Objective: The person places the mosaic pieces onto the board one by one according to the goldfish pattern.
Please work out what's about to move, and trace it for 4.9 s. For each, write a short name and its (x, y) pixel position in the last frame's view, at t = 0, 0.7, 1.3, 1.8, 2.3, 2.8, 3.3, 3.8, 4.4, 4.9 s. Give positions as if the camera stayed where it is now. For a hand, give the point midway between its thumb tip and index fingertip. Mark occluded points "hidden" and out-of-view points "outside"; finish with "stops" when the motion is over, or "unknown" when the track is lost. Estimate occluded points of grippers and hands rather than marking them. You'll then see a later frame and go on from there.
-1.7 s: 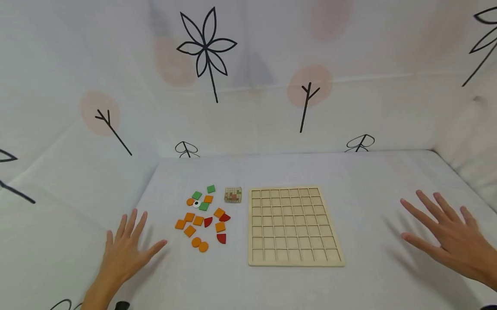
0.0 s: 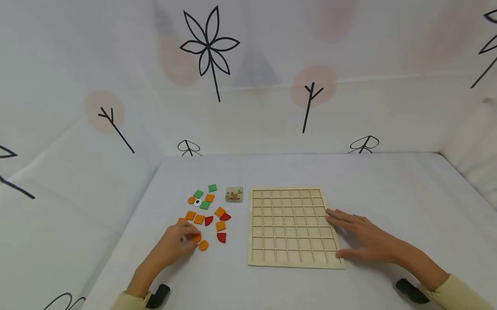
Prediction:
orange round mosaic piece: (197, 239) (199, 236) (219, 220) (239, 209) (254, 207) (257, 212) stops
left hand: (206, 241) (208, 238) (228, 222) (249, 210) (265, 210) (269, 214) (263, 214) (230, 218) (215, 243) (215, 248)

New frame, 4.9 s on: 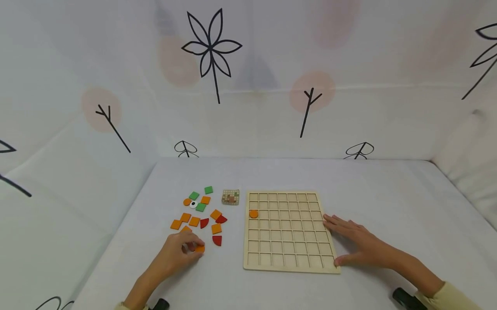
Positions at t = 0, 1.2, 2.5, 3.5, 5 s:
orange round mosaic piece: (200, 249) (214, 240) (252, 236) stops
left hand: (211, 251) (225, 241) (263, 239) (253, 231) (196, 201)

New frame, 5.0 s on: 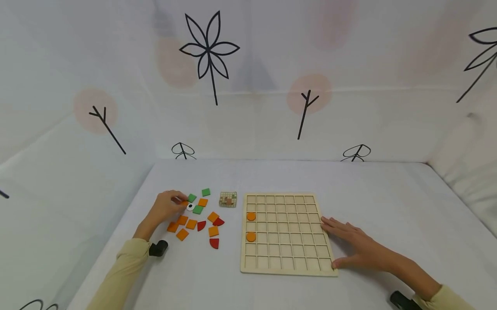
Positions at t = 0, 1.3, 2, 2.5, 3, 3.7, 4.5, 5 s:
orange round mosaic piece: (185, 203) (201, 211) (231, 227) (248, 239) (262, 247) stops
left hand: (193, 203) (212, 213) (241, 231) (259, 243) (273, 251) (274, 253) (230, 234) (208, 231)

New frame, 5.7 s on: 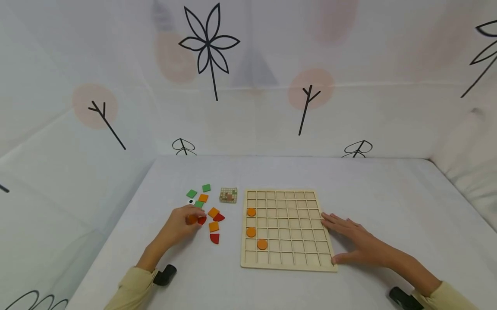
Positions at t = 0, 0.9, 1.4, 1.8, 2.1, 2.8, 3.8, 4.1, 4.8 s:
red quarter-circle mosaic piece: (202, 220) (203, 225) (203, 224) (207, 225) (208, 226) (217, 219) (256, 209) (265, 211) (273, 213)
left hand: (210, 222) (209, 229) (214, 228) (216, 229) (217, 229) (227, 222) (266, 212) (275, 214) (282, 215)

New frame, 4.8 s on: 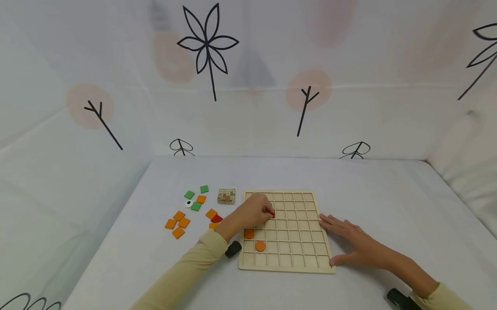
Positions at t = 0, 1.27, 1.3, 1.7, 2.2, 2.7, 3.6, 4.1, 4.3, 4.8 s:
orange square mosaic piece: (178, 232) (178, 232) (178, 232) (178, 232) (178, 232) (179, 232) (198, 227) (229, 227) (239, 226) (262, 225)
left hand: (280, 216) (246, 210) (244, 210) (219, 211) (197, 218) (188, 233) (208, 230) (238, 230) (249, 229) (271, 228)

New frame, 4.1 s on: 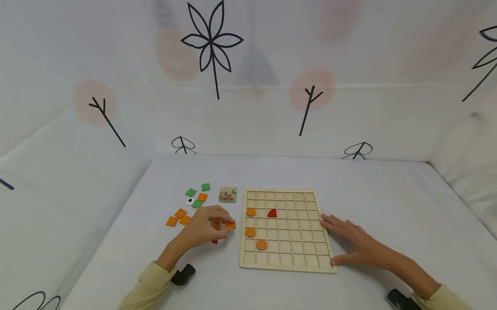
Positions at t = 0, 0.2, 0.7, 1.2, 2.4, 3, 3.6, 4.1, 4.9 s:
orange square mosaic piece: (230, 226) (241, 225) (263, 224) (271, 223) stops
left hand: (239, 228) (250, 227) (272, 227) (282, 227) (252, 218) (212, 218) (195, 208) (199, 204) (202, 207)

